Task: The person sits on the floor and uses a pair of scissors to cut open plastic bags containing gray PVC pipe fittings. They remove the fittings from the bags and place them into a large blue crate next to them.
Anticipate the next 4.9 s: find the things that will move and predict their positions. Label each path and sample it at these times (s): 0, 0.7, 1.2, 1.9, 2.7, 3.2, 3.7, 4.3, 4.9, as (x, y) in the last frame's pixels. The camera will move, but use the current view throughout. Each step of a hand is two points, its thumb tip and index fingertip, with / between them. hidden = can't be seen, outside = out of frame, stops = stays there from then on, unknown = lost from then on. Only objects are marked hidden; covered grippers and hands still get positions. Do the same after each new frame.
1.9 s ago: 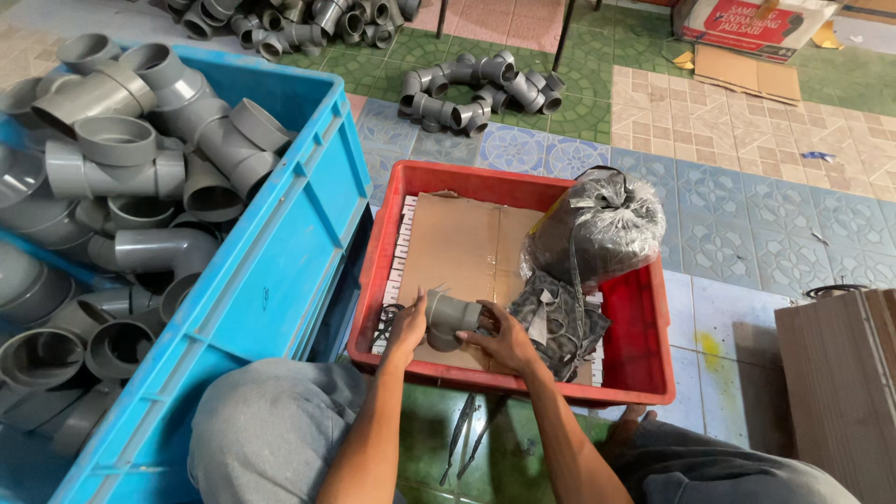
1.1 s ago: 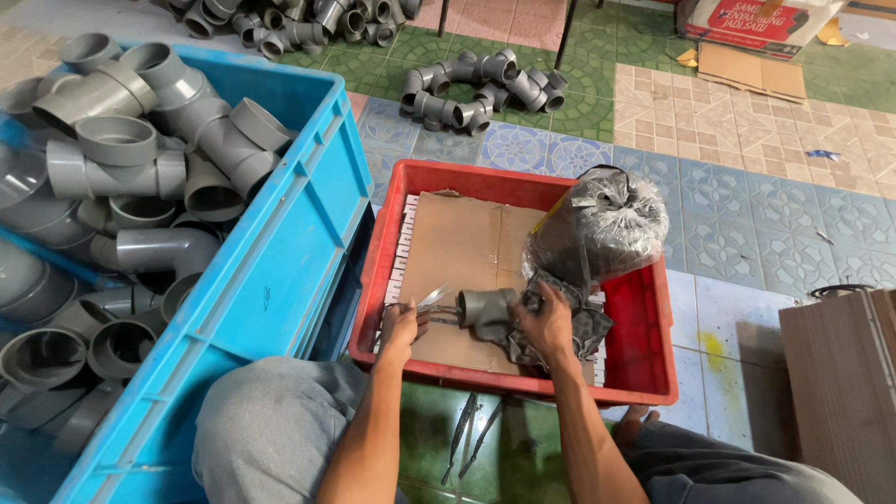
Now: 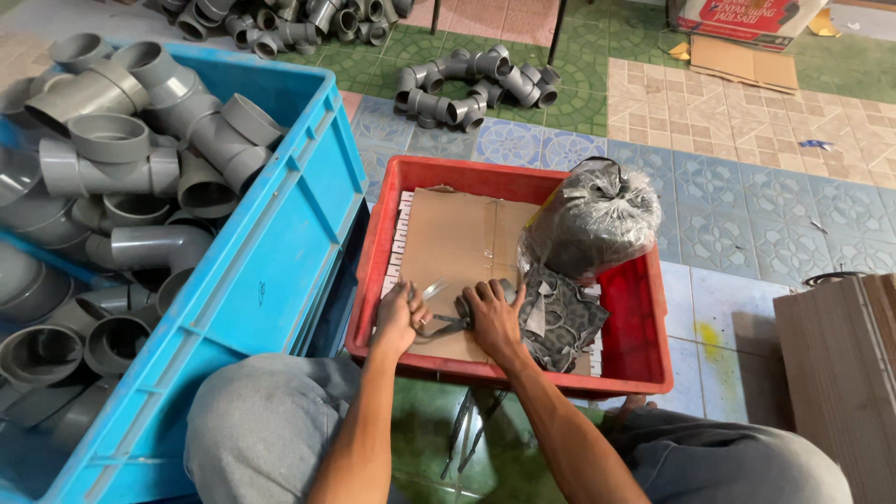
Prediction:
small gray PVC tee fitting: (483, 301) (491, 357) (479, 396) (465, 391) (481, 392) (507, 398) (537, 405) (507, 423) (507, 423)
plastic-wrapped roll of dark twine: (595, 220) (595, 220) (595, 220) (595, 220) (604, 226) (611, 228) (624, 242) (645, 274) (614, 309)
gray patterned cloth: (561, 319) (561, 319) (561, 319) (561, 319) (561, 319) (561, 319) (561, 319) (539, 321) (451, 269)
length of dark twine: (441, 325) (447, 312) (450, 336) (478, 317) (482, 313) (546, 243) (536, 248) (497, 289) (458, 372)
left hand: (406, 278)/(412, 287) (446, 308)/(453, 311) (471, 295)/(474, 301) (482, 339)/(479, 344) (490, 301)/(494, 313) (563, 243)/(565, 263) (566, 232)/(567, 248) (518, 336)/(500, 329) (465, 313)/(452, 319)
right hand: (477, 328)/(468, 296) (479, 312)/(475, 322) (444, 362)/(445, 358) (504, 281)/(510, 290) (577, 270)/(600, 220) (592, 271)/(598, 227) (593, 279)/(609, 236) (611, 283)/(636, 270) (583, 320)/(602, 306)

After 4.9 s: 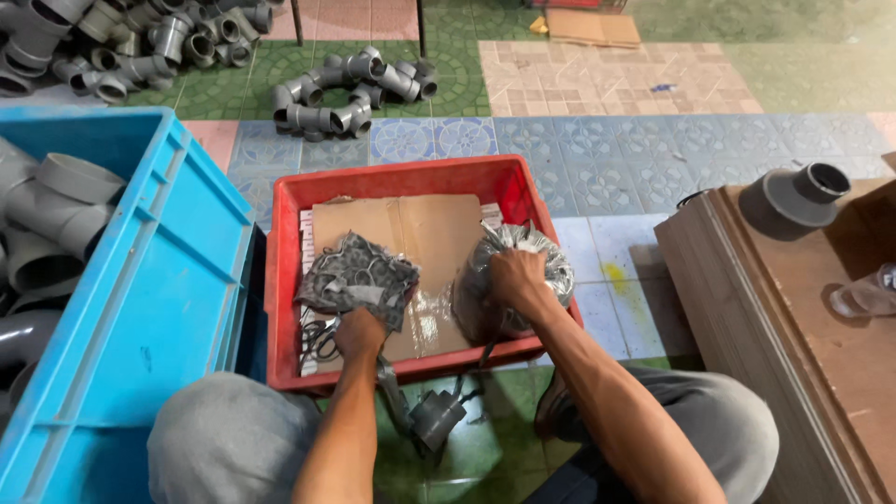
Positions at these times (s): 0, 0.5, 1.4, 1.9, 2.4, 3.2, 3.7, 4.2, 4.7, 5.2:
small gray PVC tee fitting: (435, 419) (435, 419) (435, 419) (434, 403) (427, 400) (425, 420) stops
plastic-wrapped roll of dark twine: (514, 280) (510, 280) (511, 286) (493, 280) stops
length of dark twine: (389, 381) (420, 301) (421, 345) (423, 326) (399, 332) (410, 371) (398, 399) (341, 476) (344, 473) (347, 470)
left hand: (380, 322)/(370, 331) (437, 290)/(423, 293) (432, 304)/(445, 311) (435, 315)/(427, 318) (401, 320)/(405, 323) (362, 321)/(361, 327) (253, 300)/(262, 301) outside outside outside
right hand: (487, 297)/(501, 280) (491, 284)/(493, 276) (493, 268)/(502, 251) (423, 288)/(423, 297) (404, 313)/(405, 315) (413, 302)/(414, 309) (269, 301)/(253, 296) outside outside outside

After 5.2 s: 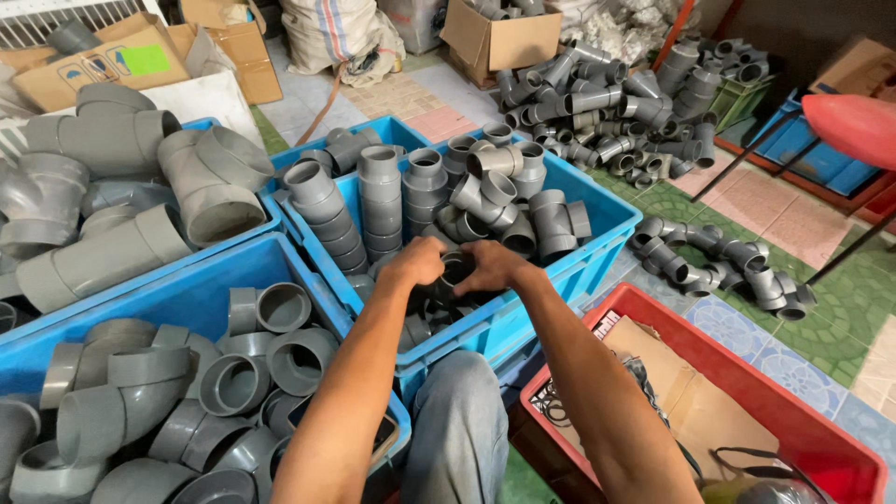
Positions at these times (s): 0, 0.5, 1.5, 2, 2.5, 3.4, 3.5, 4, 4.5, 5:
small gray PVC tee fitting: (452, 272) (566, 249) (607, 416) (598, 422) (602, 431) (611, 437) (613, 437) (614, 443) (605, 443) (598, 448)
length of dark twine: outside outside outside outside outside (620, 500) (616, 502) (615, 496) outside outside
left hand: (440, 264)/(440, 257) (550, 204)/(563, 209) (621, 410)/(580, 370) (615, 417)/(577, 389) (614, 409)/(576, 390) (633, 422)/(577, 400) (636, 422)/(579, 401) (629, 402)/(584, 408) (584, 407)/(580, 408) (571, 410)/(566, 415)
right hand: (449, 296)/(458, 268) (575, 225)/(577, 212) (646, 456)/(642, 451) (651, 475)/(645, 475) (645, 491)/(641, 491) (662, 469)/(659, 460) (651, 486)/(649, 482) (656, 472)/(652, 477) (645, 458)/(656, 451) (612, 466)/(630, 443)

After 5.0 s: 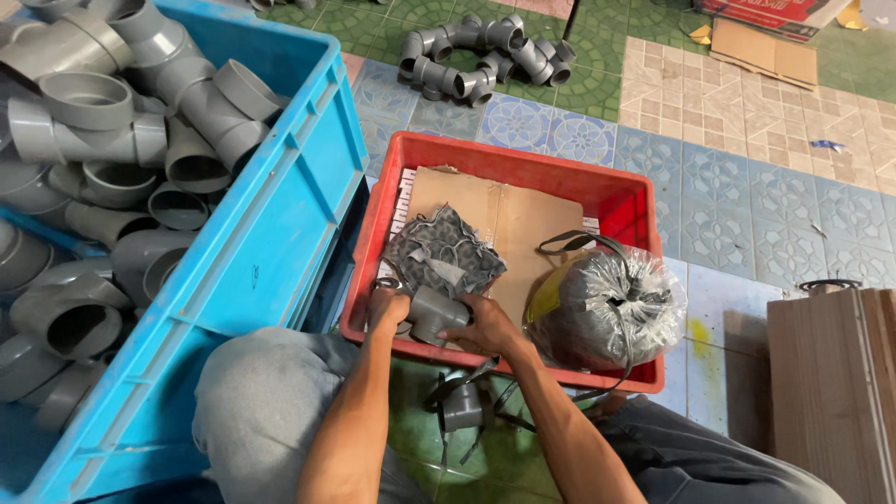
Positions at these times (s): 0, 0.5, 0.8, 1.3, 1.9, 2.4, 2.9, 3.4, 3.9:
small gray PVC tee fitting: (437, 315) (447, 415) (436, 421) (433, 407) (421, 441) stops
length of dark twine: (479, 370) (432, 339) (414, 349) (447, 319) (410, 356) (409, 410) (405, 407) (402, 404) (399, 401)
large gray PVC tee fitting: (87, 126) (87, 126) (87, 126) (87, 126) (87, 126) (87, 126) (87, 126) (58, 125) (111, 206)
left hand: (400, 294)/(401, 299) (415, 285)/(408, 293) (424, 275)/(424, 283) (468, 314)/(459, 320) (440, 303)/(422, 299) (290, 170)/(293, 166) (152, 148)/(160, 172) (138, 154)/(155, 181) (45, 154)/(100, 186)
right hand: (441, 339)/(452, 301) (463, 313)/(462, 324) (422, 342)/(420, 335) (501, 253)/(485, 265) (453, 321)/(476, 340) (286, 174)/(294, 184) (110, 140)/(126, 126) (2, 127)/(99, 150) (86, 147)/(142, 124)

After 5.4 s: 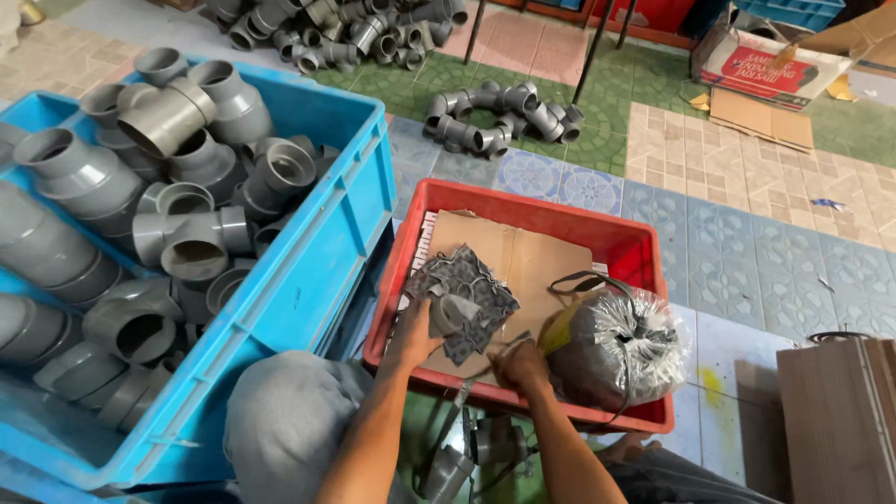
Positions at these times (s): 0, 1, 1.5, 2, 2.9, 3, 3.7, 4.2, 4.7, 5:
small gray PVC tee fitting: (451, 316) (458, 345) (455, 330) (456, 335) (454, 340) (454, 340) (475, 383) (433, 444) (437, 418) (443, 416)
length of dark twine: (465, 389) (519, 396) (519, 397) (513, 400) (501, 394) (501, 394) (434, 351) (430, 380) (469, 348) (445, 363)
left hand: (443, 341)/(430, 298) (464, 368)/(442, 338) (457, 354)/(434, 314) (458, 357)/(437, 319) (422, 330)/(419, 329) (418, 331)/(416, 333) (413, 322)/(410, 330) (415, 316)/(411, 323) (468, 365)/(465, 366) (452, 318)/(450, 327)
right hand: (487, 358)/(515, 354) (515, 352)/(511, 351) (492, 358)/(489, 357) (496, 367)/(493, 366) (486, 363)/(476, 359) (489, 357)/(480, 355) (483, 350)/(483, 360) (426, 366)/(425, 368) (504, 294)/(502, 299) (448, 361)/(446, 352)

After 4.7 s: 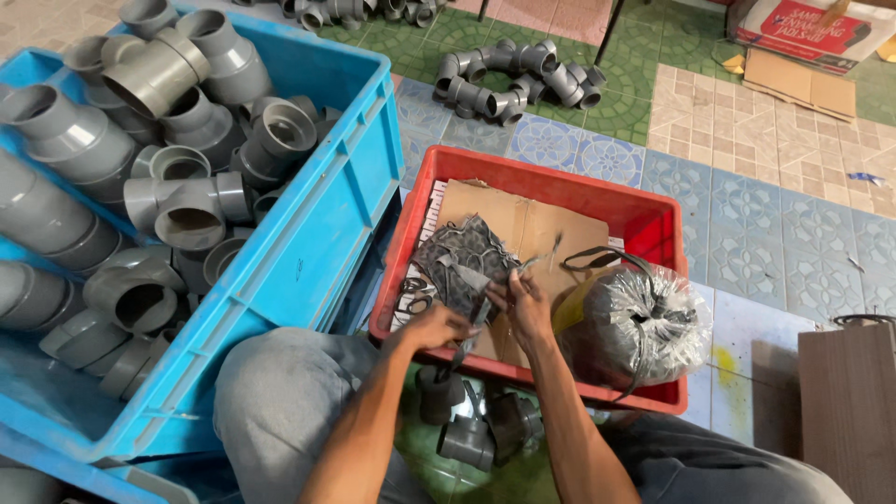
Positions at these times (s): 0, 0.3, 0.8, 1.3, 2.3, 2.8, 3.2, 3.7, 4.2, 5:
small gray PVC tee fitting: (440, 395) (446, 392) (435, 393) (421, 403) hidden hidden hidden hidden hidden hidden
length of dark twine: (473, 325) (449, 340) (468, 321) (458, 333) hidden hidden hidden hidden hidden hidden
large beige-gray PVC tee fitting: (155, 73) (155, 73) (155, 73) (155, 73) (132, 55) (164, 94) (159, 92) (219, 106) (223, 59) (180, 93)
left hand: (472, 343)/(469, 343) (456, 293)/(454, 302) (445, 309)/(440, 327) (437, 243)/(437, 245) (139, 73)/(58, 51) (166, 122)/(90, 70) (121, 105)/(69, 87) (209, 117)/(125, 97) (191, 47)/(150, 72) (94, 60)/(121, 86)
right hand: (512, 269)/(509, 275) (451, 337)/(450, 328) (500, 279)/(500, 279) (443, 244)/(446, 245) (105, 22)/outside (95, 63)/(135, 37) (96, 20)/(198, 84) (282, 103)/(306, 109) (261, 107)/(268, 101) (225, 93)/(273, 128)

